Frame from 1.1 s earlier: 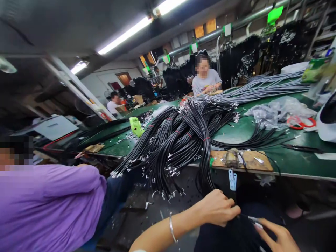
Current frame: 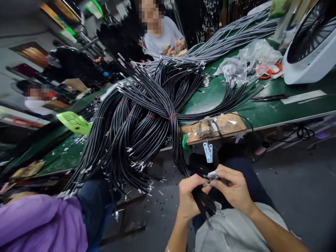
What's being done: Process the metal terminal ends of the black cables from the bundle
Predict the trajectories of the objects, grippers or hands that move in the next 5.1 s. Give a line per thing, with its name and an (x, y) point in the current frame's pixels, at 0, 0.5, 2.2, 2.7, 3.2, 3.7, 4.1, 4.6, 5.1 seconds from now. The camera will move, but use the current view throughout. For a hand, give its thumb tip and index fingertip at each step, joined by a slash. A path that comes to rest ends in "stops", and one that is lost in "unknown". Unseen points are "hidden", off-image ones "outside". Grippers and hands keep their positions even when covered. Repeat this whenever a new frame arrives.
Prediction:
left hand: (210, 184)/(210, 186) (208, 181)/(211, 182) (211, 185)/(216, 184) (209, 168)/(212, 168) (212, 170)/(214, 170) (215, 180)/(210, 180) (212, 177)/(214, 176) (211, 173)/(213, 172) (213, 177)/(216, 178)
right hand: (210, 181)/(210, 180) (215, 163)/(215, 173) (209, 162)/(215, 169) (207, 142)/(206, 155) (219, 144)/(215, 160) (217, 174)/(222, 179) (217, 171)/(216, 175) (216, 164)/(213, 166) (218, 158)/(218, 156)

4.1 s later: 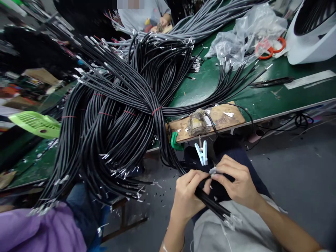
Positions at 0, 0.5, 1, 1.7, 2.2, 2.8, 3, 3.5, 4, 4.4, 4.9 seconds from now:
left hand: (207, 180)/(210, 179) (206, 176)/(208, 174) (208, 180)/(211, 181) (206, 174)/(209, 175) (207, 175)/(209, 176) (207, 175)/(209, 176) (206, 175)/(208, 176) (202, 176)/(207, 182) (197, 173)/(200, 178) (203, 178)/(204, 185) (211, 188)/(205, 192)
right hand: (213, 174)/(212, 179) (211, 166)/(208, 168) (213, 158)/(213, 155) (213, 171)/(212, 172) (211, 167)/(210, 171) (213, 166)/(212, 158) (211, 168)/(211, 163) (207, 175)/(205, 173) (206, 188)/(204, 193) (208, 178)/(207, 187) (209, 158)/(213, 167)

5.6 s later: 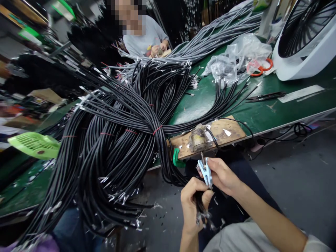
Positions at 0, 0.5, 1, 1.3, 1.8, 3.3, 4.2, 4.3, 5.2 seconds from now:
bundle of black cables with red band: (158, 130) (160, 132) (162, 138) (160, 134) (158, 131) stops
left hand: (212, 189)/(210, 196) (210, 223)/(208, 215) outside (208, 225)/(212, 223) (214, 205)/(216, 206) (220, 197)/(222, 197) (211, 195)/(215, 208) (208, 194)/(212, 205) (206, 193)/(203, 197)
right hand: (206, 159)/(202, 170) (226, 175)/(221, 181) (229, 184)/(226, 176) (226, 201)/(220, 192) (217, 196)/(221, 206) (226, 191)/(222, 189) (215, 188)/(215, 195) (218, 188)/(215, 194) (204, 160)/(205, 172)

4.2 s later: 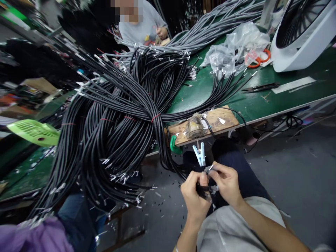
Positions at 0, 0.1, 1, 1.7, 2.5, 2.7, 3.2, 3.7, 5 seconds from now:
left hand: (204, 176)/(207, 186) (202, 174)/(205, 184) (199, 173)/(196, 176) (202, 181)/(204, 179) (206, 186)/(207, 187) (209, 186)/(211, 183) (203, 181)/(208, 189) (209, 192)/(206, 193) (197, 179)/(195, 182)
right hand: (207, 169)/(207, 175) (210, 169)/(208, 175) (197, 142)/(198, 155) (216, 151)/(212, 156) (211, 182)/(212, 181) (214, 175)/(217, 183) (212, 173)/(209, 172) (210, 179)/(209, 185) (194, 146)/(197, 158)

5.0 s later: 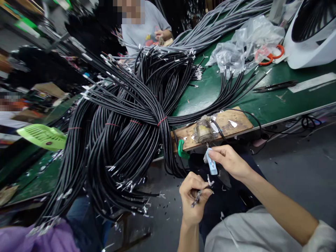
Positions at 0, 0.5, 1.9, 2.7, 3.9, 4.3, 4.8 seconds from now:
left hand: (210, 190)/(207, 192) (214, 183)/(213, 188) (223, 187)/(226, 198) (215, 185)/(219, 193) (221, 197)/(225, 200) (227, 189)/(228, 194) (225, 186)/(227, 192)
right hand: (206, 153)/(208, 165) (222, 145)/(212, 160) (228, 164)/(226, 163) (222, 185)/(221, 187) (237, 176)/(237, 176) (235, 183)/(239, 179) (231, 181)/(236, 178)

